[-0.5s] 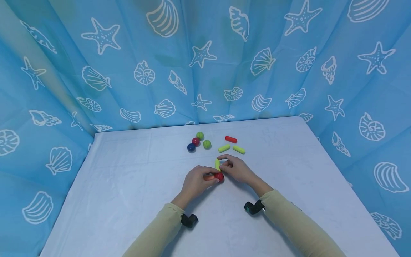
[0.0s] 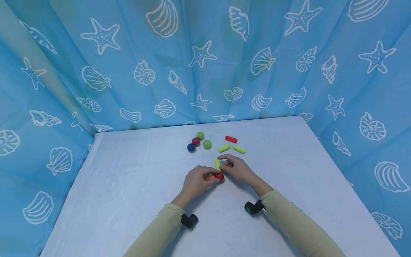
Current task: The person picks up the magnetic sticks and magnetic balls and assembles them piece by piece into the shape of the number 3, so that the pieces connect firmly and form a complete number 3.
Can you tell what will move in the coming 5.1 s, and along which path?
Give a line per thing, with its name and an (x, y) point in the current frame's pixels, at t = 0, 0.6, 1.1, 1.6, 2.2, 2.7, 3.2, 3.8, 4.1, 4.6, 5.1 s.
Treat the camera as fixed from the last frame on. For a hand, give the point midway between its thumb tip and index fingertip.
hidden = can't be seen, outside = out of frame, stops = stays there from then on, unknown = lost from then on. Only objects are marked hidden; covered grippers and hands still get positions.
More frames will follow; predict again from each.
green magnetic ball: (207, 144) (207, 144) (207, 144) (207, 144) (207, 144) (207, 144) (207, 145) (212, 149) (216, 151) (218, 154) (218, 154)
right hand: (221, 161) (224, 160) (222, 155) (219, 151) (217, 145) (213, 143) (210, 145) (214, 148) (218, 150) (221, 153) (221, 153)

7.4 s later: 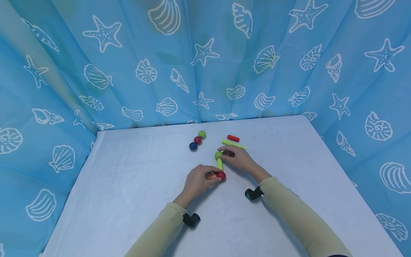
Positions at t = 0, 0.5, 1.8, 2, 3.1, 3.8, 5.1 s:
yellow-green magnetic stick: (240, 146) hidden (237, 148) (237, 148) (238, 152) (237, 153) (234, 156)
right hand: (221, 153) (226, 152) (235, 147) (235, 148) (236, 149) (236, 153) (233, 155)

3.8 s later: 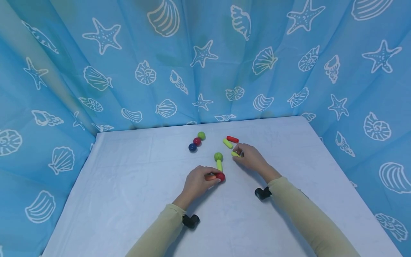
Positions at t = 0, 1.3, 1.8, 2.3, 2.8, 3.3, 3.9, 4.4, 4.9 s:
yellow-green magnetic stick: (236, 154) (233, 157) (233, 156) (229, 153) (226, 147) (223, 143) (220, 144) (216, 146) (217, 147)
right hand: (235, 154) (233, 156) (232, 156) (230, 152) (227, 147) (223, 143) (221, 144) stops

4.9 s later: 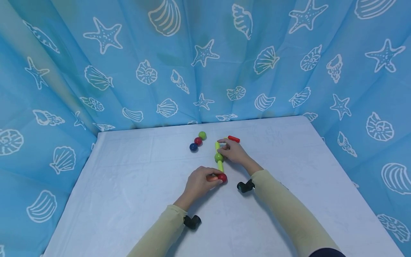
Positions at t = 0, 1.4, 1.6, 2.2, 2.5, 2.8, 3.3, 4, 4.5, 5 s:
right hand: (220, 146) (222, 144) (222, 142) (221, 139) (219, 138) (217, 137) (212, 136) (207, 134) stops

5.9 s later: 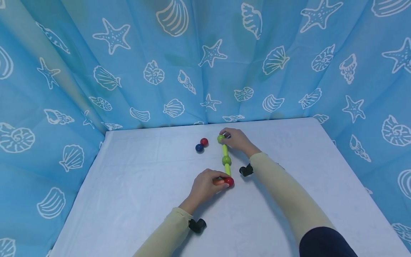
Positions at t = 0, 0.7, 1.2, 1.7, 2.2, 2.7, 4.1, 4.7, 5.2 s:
red magnetic ball: (229, 182) (230, 182) (229, 182) (230, 182) (233, 184) (237, 185) stops
green magnetic ball: (221, 138) (225, 141) (224, 142) (225, 142) (227, 143) (231, 144) stops
left hand: (231, 179) (231, 179) (231, 179) (231, 179) (235, 181) (238, 182) stops
right hand: (223, 137) (227, 139) (227, 140) (227, 141) (230, 141) (233, 142) (245, 142) (248, 142) (248, 144)

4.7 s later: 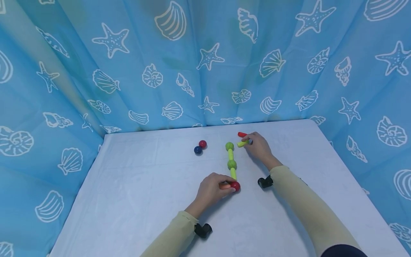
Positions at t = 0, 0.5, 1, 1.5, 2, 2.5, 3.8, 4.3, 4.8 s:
yellow-green magnetic stick: (243, 143) (244, 146) (245, 150) (245, 150) (245, 148) (240, 142) (220, 145) stops
right hand: (246, 143) (246, 146) (248, 149) (248, 150) (249, 147) (244, 143) (224, 145) stops

